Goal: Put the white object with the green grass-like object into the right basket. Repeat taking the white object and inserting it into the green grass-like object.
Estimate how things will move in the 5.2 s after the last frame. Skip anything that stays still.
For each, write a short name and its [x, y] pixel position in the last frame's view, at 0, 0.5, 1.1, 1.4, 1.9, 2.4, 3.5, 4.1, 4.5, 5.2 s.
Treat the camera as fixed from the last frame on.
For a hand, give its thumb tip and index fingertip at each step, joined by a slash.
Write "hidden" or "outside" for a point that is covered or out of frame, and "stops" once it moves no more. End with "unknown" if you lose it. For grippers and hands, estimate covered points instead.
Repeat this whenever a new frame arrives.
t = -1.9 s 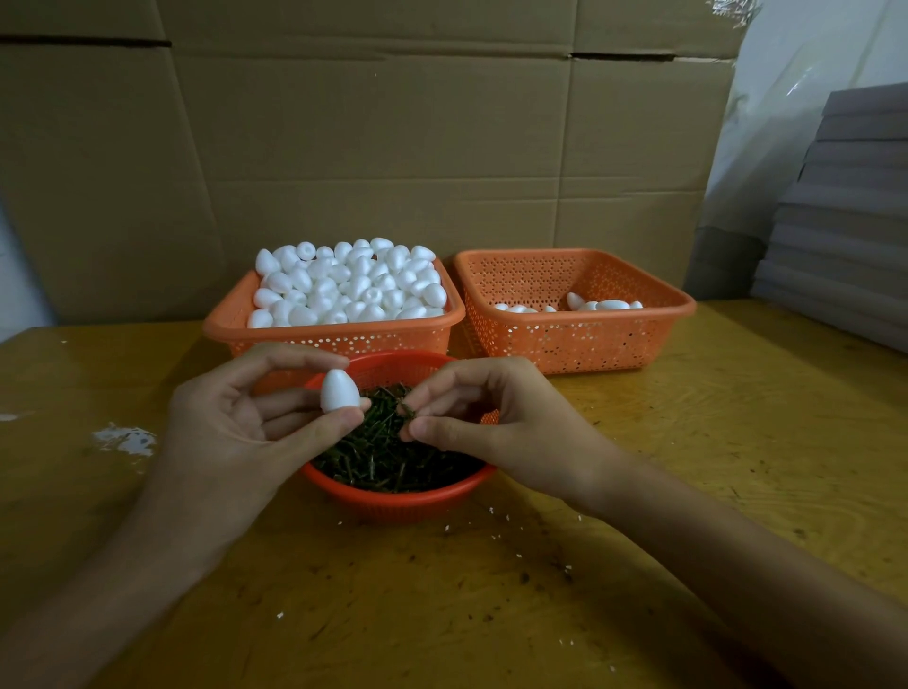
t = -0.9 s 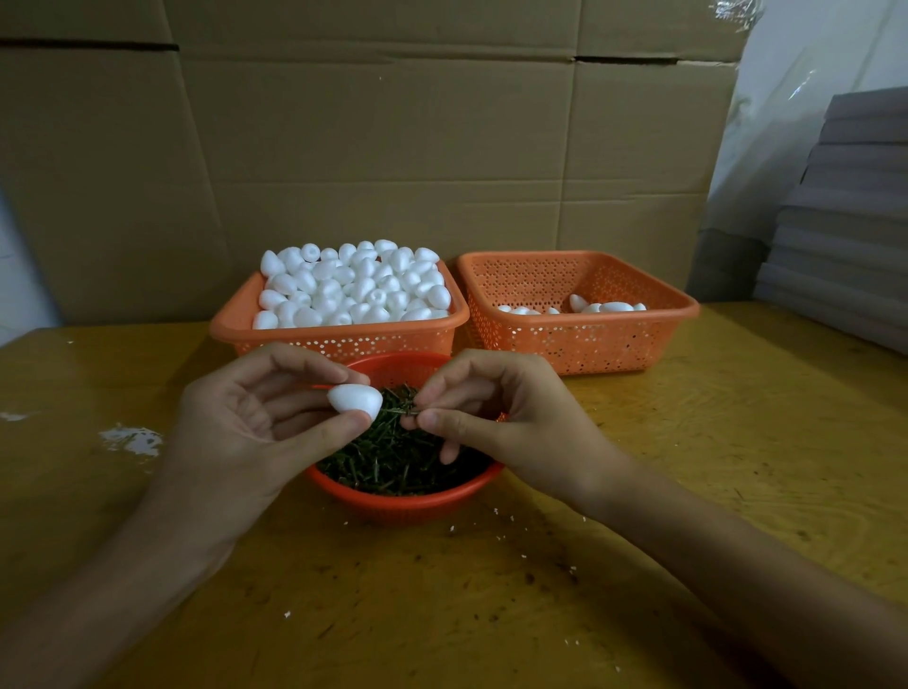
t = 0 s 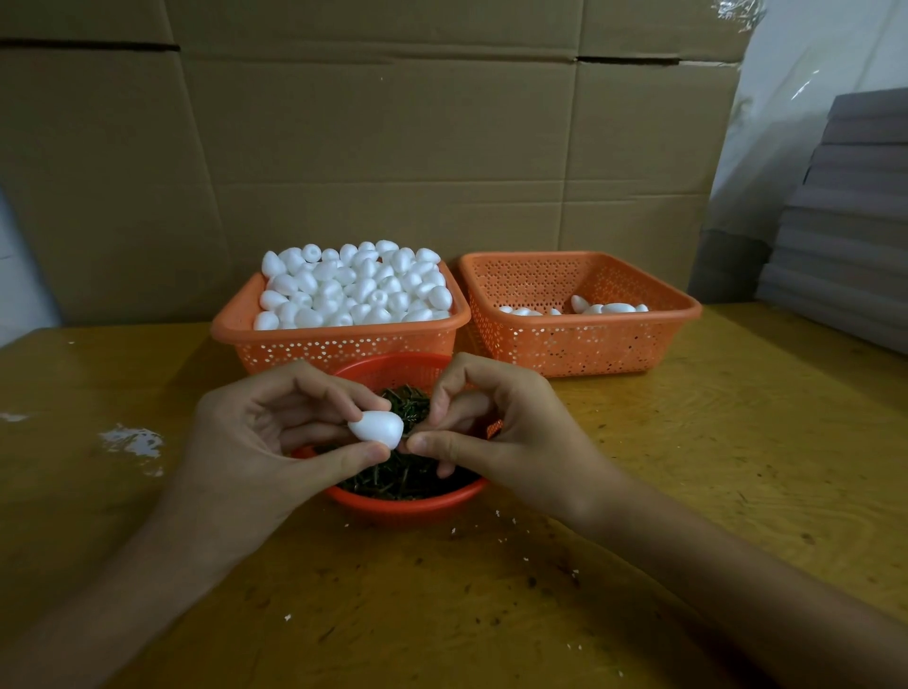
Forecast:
white foam egg: [377, 429] [390, 431] [399, 452] [401, 445] [404, 426] [581, 267] hidden hidden hidden hidden
small green stem: [406, 439] hidden hidden hidden hidden [581, 286] hidden hidden hidden hidden
left hand: [402, 466]/[356, 419] [398, 459]/[375, 383] [398, 470]/[391, 416] [411, 476]/[397, 415] [400, 453]/[385, 375] [420, 470]/[417, 487] [378, 414]/[362, 457] [294, 370]/[332, 341] [364, 303]/[329, 356] [350, 320]/[335, 329]
right hand: [415, 440]/[439, 418] [410, 456]/[434, 425] [411, 457]/[433, 417] [413, 455]/[431, 417] [414, 455]/[443, 414] [585, 292]/[589, 292] [395, 463]/[417, 484] [403, 449]/[415, 475] [405, 445]/[422, 467] [405, 451]/[424, 470]

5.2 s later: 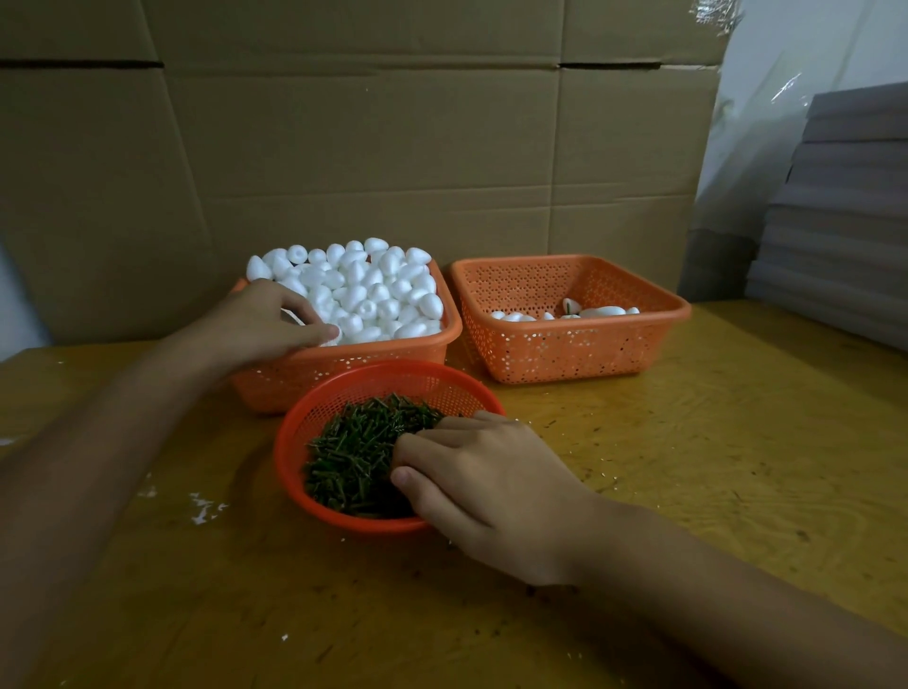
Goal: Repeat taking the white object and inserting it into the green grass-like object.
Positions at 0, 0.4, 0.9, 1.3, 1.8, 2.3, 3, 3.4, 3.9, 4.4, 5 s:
white foam egg: hidden [297, 301] [359, 357] [398, 386] [379, 376] [380, 385] [397, 401] [387, 392] [380, 400] [379, 403] [384, 416]
small green stem: hidden hidden hidden hidden [417, 420] [434, 393] [424, 398] [421, 400] [427, 389] [426, 390] [421, 400]
left hand: [342, 332]/[326, 340] [311, 323]/[300, 281] [384, 384]/[369, 329] [420, 416]/[392, 369] [397, 400]/[388, 347] [391, 411]/[386, 364] [400, 433]/[400, 384] [396, 421]/[383, 343] [397, 433]/[384, 356] [393, 437]/[381, 366] [390, 449]/[394, 388]
right hand: [399, 463]/[418, 481] [399, 459]/[417, 481] [399, 460]/[409, 481] [410, 455]/[407, 461] [432, 419]/[425, 414] [449, 389]/[434, 367] [426, 409]/[431, 398] [428, 411]/[427, 398] [432, 402]/[434, 393] [434, 401]/[433, 395] [424, 412]/[428, 406]

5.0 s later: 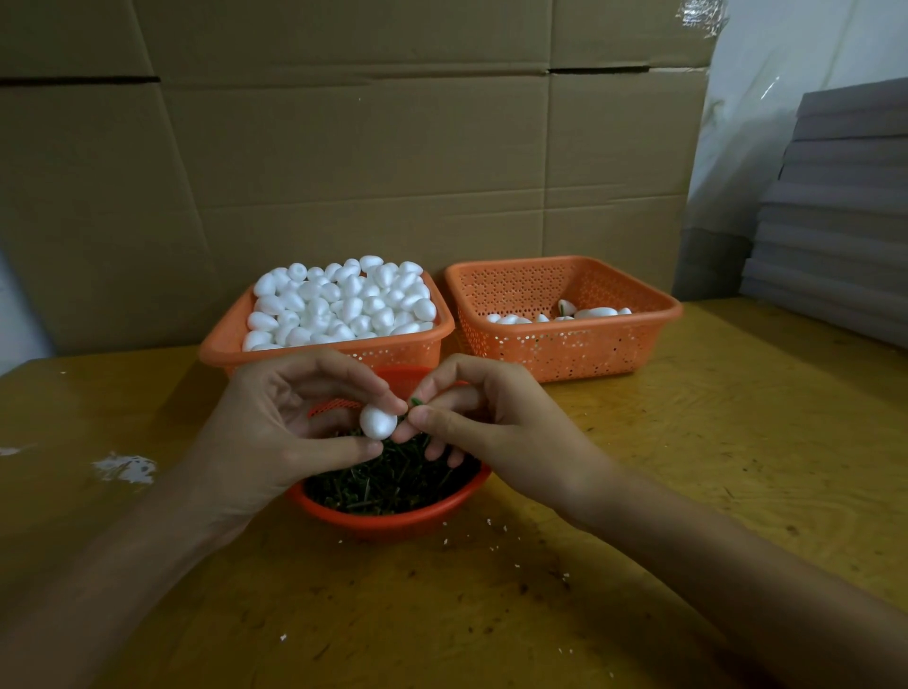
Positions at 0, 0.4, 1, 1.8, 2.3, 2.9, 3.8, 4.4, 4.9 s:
white foam egg: [377, 420] [384, 427] [394, 420] [388, 408] [381, 403] [370, 396] [373, 382] [375, 384] [391, 411]
left hand: [384, 452]/[386, 392] [400, 459]/[398, 398] [398, 459]/[402, 389] [396, 443]/[392, 376] [391, 434]/[389, 384] [391, 426]/[376, 381] [372, 397]/[376, 364] [376, 402]/[376, 360] [391, 433]/[396, 389]
right hand: [417, 415]/[421, 410] [414, 420]/[416, 416] [420, 418]/[419, 412] [422, 418]/[421, 412] [424, 418]/[409, 413] [432, 403]/[404, 384] [422, 397]/[427, 400] [426, 402]/[435, 392] [420, 420]/[457, 396]

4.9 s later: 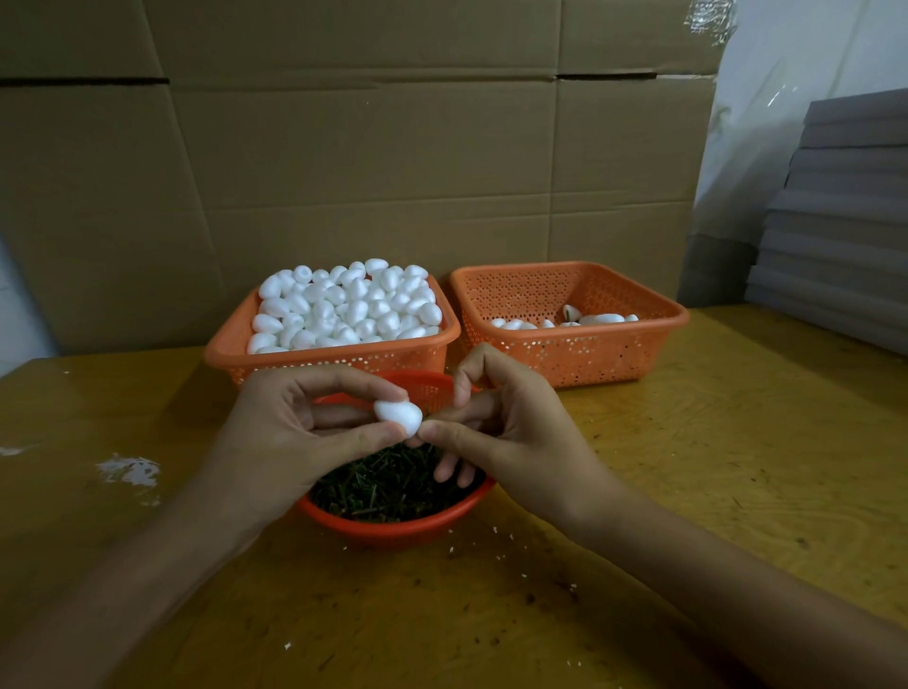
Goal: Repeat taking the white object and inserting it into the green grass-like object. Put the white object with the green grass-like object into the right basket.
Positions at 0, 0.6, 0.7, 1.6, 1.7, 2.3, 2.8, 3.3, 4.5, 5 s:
white foam egg: [399, 418] [446, 349] [488, 316] [585, 305] hidden hidden hidden hidden hidden hidden
white foam egg: hidden hidden hidden hidden hidden hidden hidden hidden [325, 341] [372, 418]
small green stem: [423, 426] [462, 369] [498, 338] hidden hidden hidden hidden hidden hidden hidden
left hand: [399, 439]/[404, 395] [398, 411]/[394, 375] [416, 438]/[415, 421] [428, 464]/[430, 484] [429, 462]/[431, 483] [426, 476]/[431, 471] [365, 373]/[364, 349] [328, 347]/[346, 358] [345, 353]/[308, 309] [399, 457]/[385, 387]
right hand: [427, 427]/[464, 403] [467, 374]/[489, 365] [504, 344]/[520, 337] [592, 318]/[592, 320] [596, 308]/[588, 311] [413, 469]/[439, 493] [416, 472]/[439, 483] stops

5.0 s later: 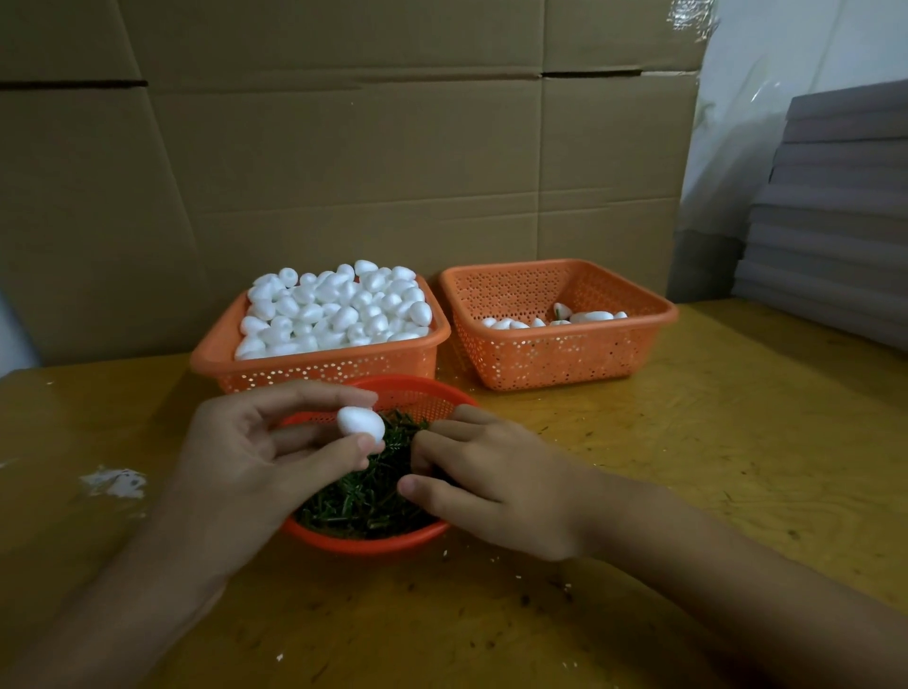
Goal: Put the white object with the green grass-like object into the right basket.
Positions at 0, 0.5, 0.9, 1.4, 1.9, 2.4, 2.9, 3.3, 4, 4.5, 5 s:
white foam egg: [360, 423] [359, 429] [354, 427] [358, 435] [362, 442] [361, 449] [350, 453] [350, 451] [351, 443] [350, 426] [345, 420]
small green stem: hidden hidden hidden hidden hidden hidden [397, 460] [395, 452] [400, 448] [410, 447] [401, 422]
left hand: [389, 462]/[373, 392] [372, 462]/[357, 414] [360, 469]/[341, 422] [357, 484]/[351, 437] [360, 489]/[364, 439] [366, 494]/[370, 442] [364, 497]/[370, 443] [389, 490]/[371, 432] [369, 476]/[366, 422] [369, 453]/[360, 404] [359, 430]/[347, 396]
right hand: [405, 478]/[435, 487] [404, 477]/[432, 484] [405, 476]/[431, 484] [405, 479]/[431, 484] [405, 480]/[434, 486] [412, 486]/[426, 482] [400, 471]/[411, 460] [413, 447]/[390, 443] [403, 455]/[415, 460] [415, 453]/[413, 447] [413, 429]/[417, 438]

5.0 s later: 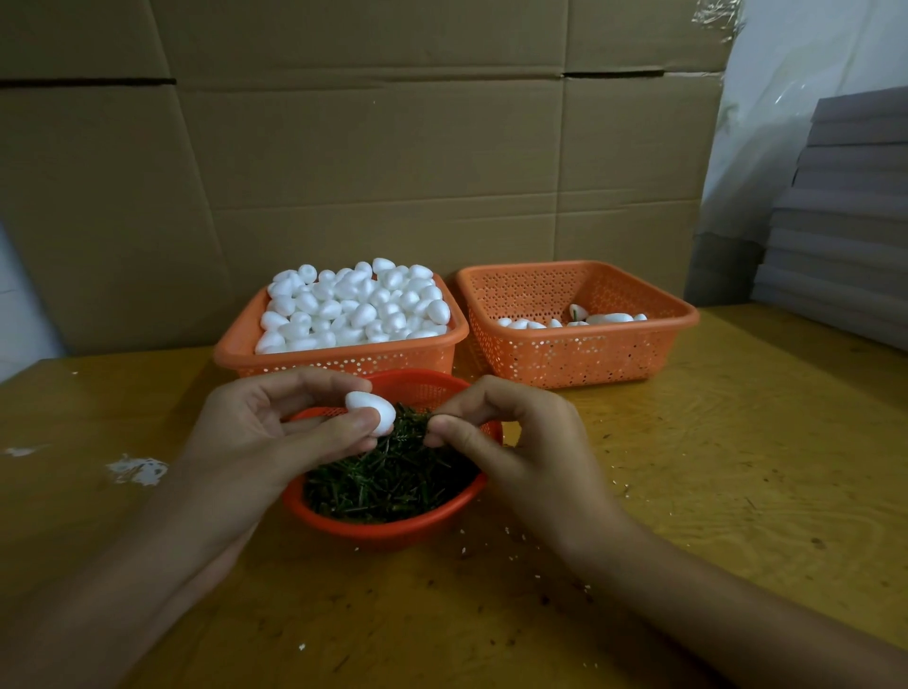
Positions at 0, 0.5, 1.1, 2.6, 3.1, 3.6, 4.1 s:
white foam egg: [370, 413] [376, 417] [399, 438] [417, 464] [414, 447] [412, 437] [613, 295]
small green stem: [423, 418] [412, 420] [421, 458] hidden hidden hidden [606, 316]
left hand: [385, 424]/[371, 390] [384, 437]/[372, 396] [406, 476]/[394, 410] [411, 494]/[416, 409] [418, 475]/[419, 413] [420, 463]/[426, 381] [466, 517]/[459, 509]
right hand: [434, 425]/[439, 434] [434, 428]/[426, 424] [408, 465]/[418, 463] [408, 465]/[422, 474] [406, 472]/[417, 472] [405, 475]/[420, 477] [593, 319]/[590, 341]

